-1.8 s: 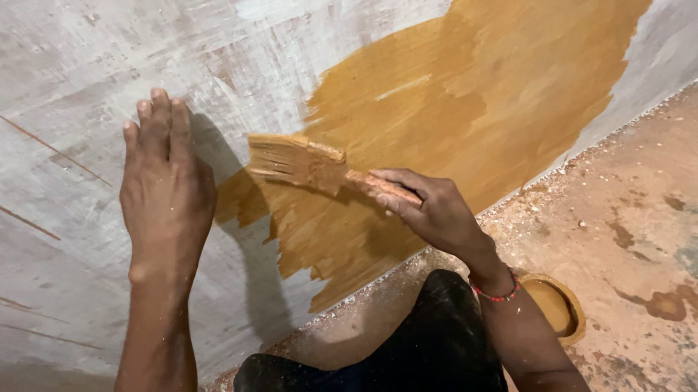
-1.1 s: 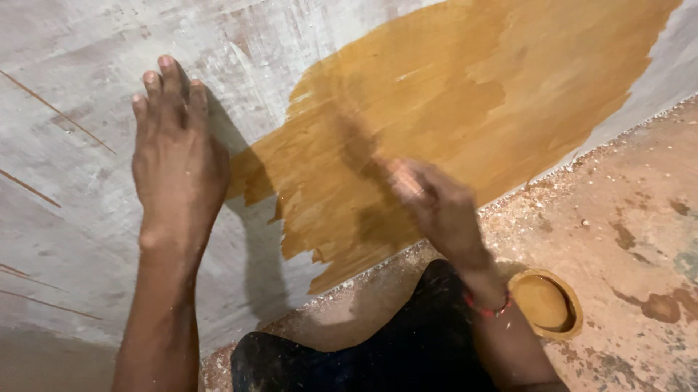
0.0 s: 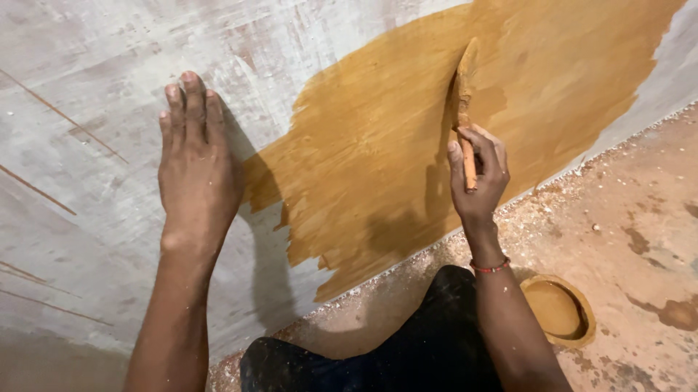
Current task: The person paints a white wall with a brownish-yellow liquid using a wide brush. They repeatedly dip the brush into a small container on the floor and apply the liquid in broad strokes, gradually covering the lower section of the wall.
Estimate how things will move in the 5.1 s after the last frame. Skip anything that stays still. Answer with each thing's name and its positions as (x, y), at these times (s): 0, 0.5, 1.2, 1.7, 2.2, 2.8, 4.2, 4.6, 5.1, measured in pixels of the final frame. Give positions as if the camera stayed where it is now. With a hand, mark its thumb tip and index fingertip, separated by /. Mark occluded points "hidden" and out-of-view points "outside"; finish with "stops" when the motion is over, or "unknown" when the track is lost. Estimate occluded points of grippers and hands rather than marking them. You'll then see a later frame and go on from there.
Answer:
wide paintbrush with orange handle: (464, 114) (322, 224) (416, 170) (513, 142) (401, 197) (510, 155) (555, 132) (435, 134) (624, 10)
left hand: (202, 155)/(206, 92) (210, 144)/(218, 75) (209, 128)/(224, 63) (308, 172)/(286, 93) (362, 212)/(332, 145) (365, 216)/(333, 152) (355, 188)/(325, 125) (340, 168)/(297, 93) (288, 142)/(220, 41)
right hand: (453, 146)/(460, 132) (359, 250)/(352, 243) (441, 198)/(433, 195) (518, 179)/(514, 172) (448, 223)/(443, 222) (518, 187)/(512, 185) (562, 165)/(556, 161) (475, 157)/(466, 154) (608, 43)/(602, 31)

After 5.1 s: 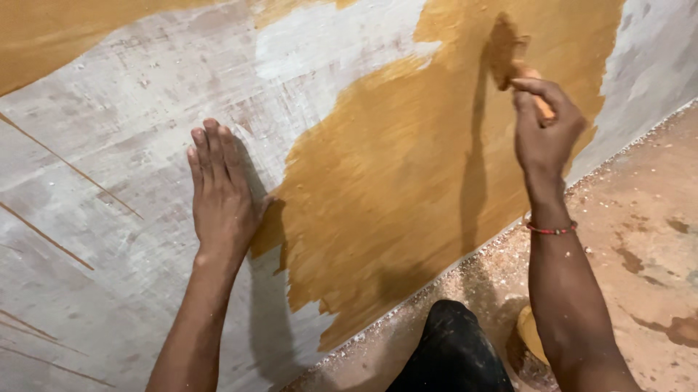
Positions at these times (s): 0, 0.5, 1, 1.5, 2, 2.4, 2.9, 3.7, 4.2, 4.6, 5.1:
wide paintbrush with orange handle: (520, 69) (404, 81) (419, 46) (487, 8) (348, 84) (541, 25) (377, 133) (649, 310) (627, 334) (632, 344) (638, 346)
left hand: (278, 199)/(218, 131) (286, 193)/(216, 127) (273, 198)/(216, 122) (264, 185)/(228, 115) (275, 181)/(242, 123) (259, 182)/(242, 125) (251, 154)/(236, 93) (529, 279)/(519, 230) (563, 333)/(555, 294) (557, 333)/(547, 297) (548, 329)/(538, 293)
right hand: (516, 93)/(509, 85) (446, 98)/(438, 95) (441, 65)/(432, 58) (510, 20)/(500, 14) (407, 97)/(398, 94) (538, 39)/(530, 28) (427, 145)/(420, 140) (663, 300)/(666, 299) (623, 339)/(630, 332) (649, 338)/(644, 340) (649, 336)/(645, 338)

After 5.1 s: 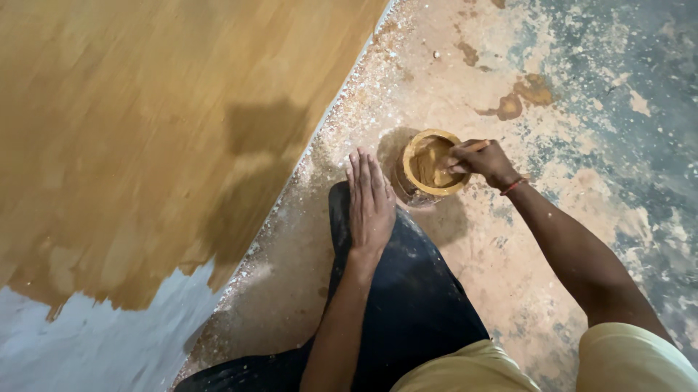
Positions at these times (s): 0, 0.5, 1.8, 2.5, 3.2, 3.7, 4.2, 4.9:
wide paintbrush with orange handle: (449, 161) (442, 164) (472, 164) (501, 178) (504, 175) (540, 160) (494, 180) (496, 65)
left hand: (387, 185)/(371, 156) (392, 184)/(375, 153) (399, 188)/(382, 151) (402, 193)/(379, 151) (408, 196)/(380, 151) (410, 200)/(392, 151) (408, 193)/(398, 145) (216, 126)/(130, 54)
right hand: (455, 150)/(453, 152) (436, 173)/(437, 166) (484, 161)/(481, 158) (522, 180)/(521, 174) (534, 169)/(528, 169) (576, 159)/(566, 157) (506, 187)/(507, 181) (537, 93)/(538, 90)

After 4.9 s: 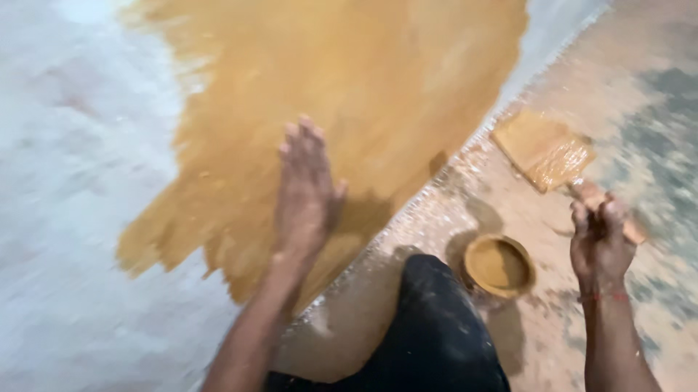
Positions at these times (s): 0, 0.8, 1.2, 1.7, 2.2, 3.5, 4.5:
wide paintbrush with orange handle: (569, 177) outside outside (174, 12) (282, 36) (219, 206) (262, 162)
left hand: (339, 182)/(313, 133) outside outside outside outside outside outside
right hand: (609, 206)/(610, 205) outside outside (248, 10)/(242, 5) (327, 61)/(306, 52) (286, 216)/(281, 213) (315, 173)/(309, 171)

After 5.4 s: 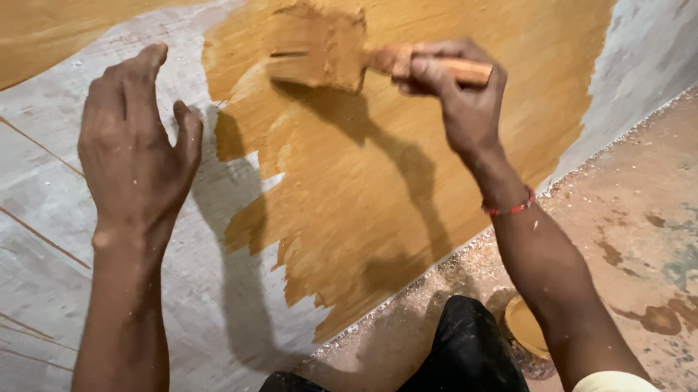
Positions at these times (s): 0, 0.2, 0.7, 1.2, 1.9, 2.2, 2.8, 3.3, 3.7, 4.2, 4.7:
wide paintbrush with orange handle: (373, 57) (472, 6) (334, 21) (356, 40) (378, 60) (538, 14) (382, 132) (553, 64) (391, 168) (546, 82) (440, 94)
left hand: (172, 106)/(154, 57) (159, 126)/(141, 65) (175, 113)/(166, 62) (165, 122)/(154, 64) (187, 116)/(165, 45) (205, 144)/(171, 54) (194, 134)/(171, 47) (204, 139)/(178, 53) (255, 127)/(240, 40) (272, 155)/(230, 60) (259, 132)/(204, 39)
right hand: (425, 63)/(422, 57) outside/(508, 0) (395, 20)/(391, 11) unknown

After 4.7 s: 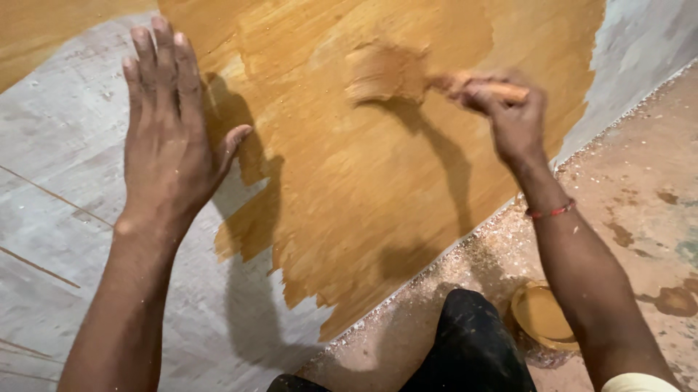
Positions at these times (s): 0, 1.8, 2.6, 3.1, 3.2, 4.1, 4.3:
wide paintbrush with orange handle: (433, 81) hidden (428, 66) (598, 249) (601, 261) (617, 306) (613, 306)
left hand: (246, 133)/(179, 41) (205, 108)/(103, 4) (277, 149)/(207, 74) (465, 263)/(443, 210) (474, 267)/(452, 216) (520, 312)/(519, 303) (533, 306)/(528, 291)
right hand: (479, 88)/(478, 83) outside (483, 76)/(483, 77) (622, 234)/(623, 241) (619, 245)/(617, 251) (619, 304)/(621, 302) (615, 307)/(619, 303)

